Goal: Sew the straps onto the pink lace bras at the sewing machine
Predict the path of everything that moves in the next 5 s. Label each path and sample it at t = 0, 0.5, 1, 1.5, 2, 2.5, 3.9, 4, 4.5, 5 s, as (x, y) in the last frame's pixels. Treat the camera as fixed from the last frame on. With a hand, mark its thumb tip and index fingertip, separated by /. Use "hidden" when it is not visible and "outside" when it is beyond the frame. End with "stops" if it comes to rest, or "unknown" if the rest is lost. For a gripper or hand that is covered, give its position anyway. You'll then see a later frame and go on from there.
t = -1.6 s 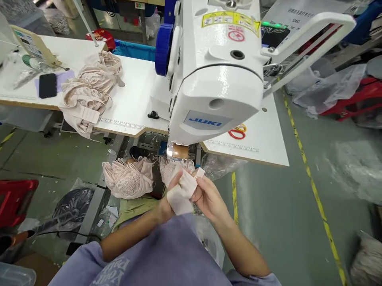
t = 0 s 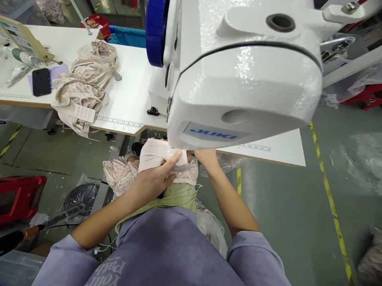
pink lace bra: (167, 161) (168, 161) (169, 162) (168, 163) (171, 164) (171, 161) (186, 187) (185, 188) (184, 185) (218, 186)
left hand: (172, 175)/(178, 153) (172, 174)/(178, 153) (171, 173)/(175, 152) (171, 174)/(174, 154) (175, 176)/(180, 156) (179, 180)/(169, 150) (179, 200)/(177, 206) (179, 200)/(177, 207) (184, 199)/(181, 183) (160, 176)/(167, 168)

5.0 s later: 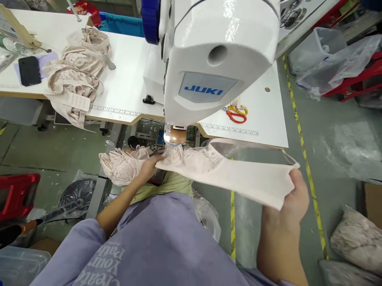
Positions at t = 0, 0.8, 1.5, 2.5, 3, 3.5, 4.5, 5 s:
pink lace bra: (212, 167) (174, 157) (178, 155) (178, 155) (178, 155) (178, 155) (178, 155) hidden
pink lace bra: (122, 165) (124, 168) (117, 171) (121, 173) (235, 243) (304, 203) (205, 182) (203, 156)
pink bra strap: hidden hidden hidden hidden hidden (229, 100) (196, 164) (202, 143)
left hand: (157, 163)/(163, 156) (134, 182)/(134, 164) (118, 175)/(119, 164) (114, 171)/(114, 178) (181, 173)/(176, 177) (227, 188)/(217, 193) (188, 171)/(182, 181) (191, 152)/(197, 152)
right hand: (288, 169)/(272, 167) (173, 166)/(177, 149) (138, 165)/(133, 165) (141, 183)/(143, 166) (182, 213)/(188, 212) (243, 98)/(242, 99) (194, 168)/(194, 163) (202, 137)/(197, 139)

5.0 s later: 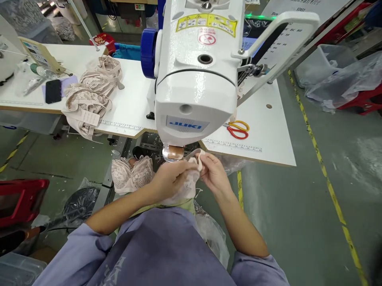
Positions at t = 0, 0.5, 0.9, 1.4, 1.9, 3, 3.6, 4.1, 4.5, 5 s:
pink lace bra: (184, 184) (175, 169) (171, 174) (172, 172) (173, 170) (180, 168) (181, 168) (182, 167) stops
pink bra strap: (199, 161) (178, 153) (178, 153) (180, 151) (181, 151) (180, 149) (180, 149) (179, 149) hidden hidden
left hand: (186, 171)/(193, 170) (168, 159)/(174, 150) (168, 162)/(173, 150) (172, 159)/(179, 156) (173, 156)/(179, 154) (168, 158)/(172, 156) (170, 161)/(173, 160) (184, 171)/(180, 154) (182, 171)/(183, 155) (181, 169)/(184, 154)
right hand: (198, 156)/(195, 156) (184, 140)/(185, 140) (180, 136)/(178, 136) (180, 138)/(178, 137) (180, 136)/(178, 136) (179, 132)/(180, 132) (179, 132)/(178, 131) (182, 134)/(181, 136) (182, 134)/(182, 136) (183, 132)/(185, 137)

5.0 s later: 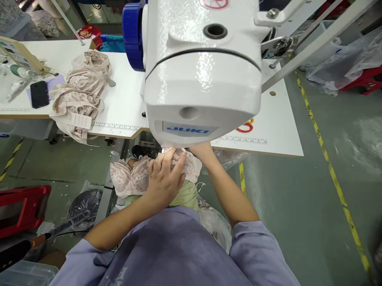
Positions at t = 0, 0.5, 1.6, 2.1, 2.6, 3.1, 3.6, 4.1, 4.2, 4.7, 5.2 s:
pink lace bra: (183, 166) (183, 165) (168, 172) (169, 174) (172, 186) (217, 232) (210, 212) (170, 192) (169, 190) (174, 199) (176, 201)
pink bra strap: hidden hidden hidden (175, 151) (199, 220) (220, 198) (227, 186) (225, 177) (214, 181) (177, 190) (174, 191)
left hand: (183, 172)/(185, 156) (177, 171)/(178, 155) (162, 154)/(160, 158) (169, 161)/(159, 159) (162, 170)/(156, 181) (194, 226)/(192, 230) (202, 221)/(197, 220) (143, 184)/(145, 187) (137, 174)/(140, 173) (170, 193)/(170, 187) (168, 192)/(166, 196)

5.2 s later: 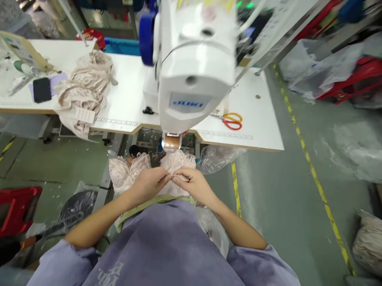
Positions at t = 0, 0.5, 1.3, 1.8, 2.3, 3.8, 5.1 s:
pink lace bra: (174, 184) (168, 195) (175, 198) (172, 190) (173, 185) (176, 182) (172, 164)
pink bra strap: (173, 176) hidden hidden (175, 180) (173, 181) (179, 172) (178, 141)
left hand: (167, 176)/(165, 182) (165, 179)/(166, 183) (164, 181)/(163, 185) (174, 174)/(176, 174) (172, 171)/(170, 177) (175, 170)/(177, 170) (158, 152)/(169, 148)
right hand: (172, 177)/(172, 178) (168, 194)/(167, 193) (169, 191)/(170, 194) (174, 184)/(173, 186) (173, 182)/(169, 183) (179, 173)/(175, 176) (176, 146)/(173, 141)

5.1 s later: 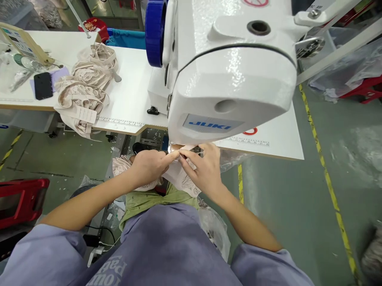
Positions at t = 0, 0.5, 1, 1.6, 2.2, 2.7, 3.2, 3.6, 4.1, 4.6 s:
pink lace bra: (179, 175) (182, 173) (189, 166) (191, 164) (190, 164) (186, 164) (168, 189) (161, 186) (169, 187) (177, 182)
pink bra strap: (186, 149) (183, 149) hidden hidden hidden hidden hidden hidden (157, 166) (165, 162)
left hand: (164, 160)/(176, 155) (166, 162)/(177, 154) (171, 161)/(177, 151) (171, 159)/(176, 153) (172, 158)/(176, 147) (171, 160)/(168, 150) (160, 171)/(156, 182) (145, 166)/(142, 169) (157, 174)/(159, 180) (164, 168)/(161, 177)
right hand: (184, 155)/(181, 149) (187, 158)/(186, 144) (191, 146)/(189, 147) (191, 145)/(188, 147) (190, 145)/(186, 145) (190, 147)/(191, 139) (164, 190)/(163, 186) (156, 168)/(159, 166) (163, 181)/(163, 172) (175, 171)/(169, 169)

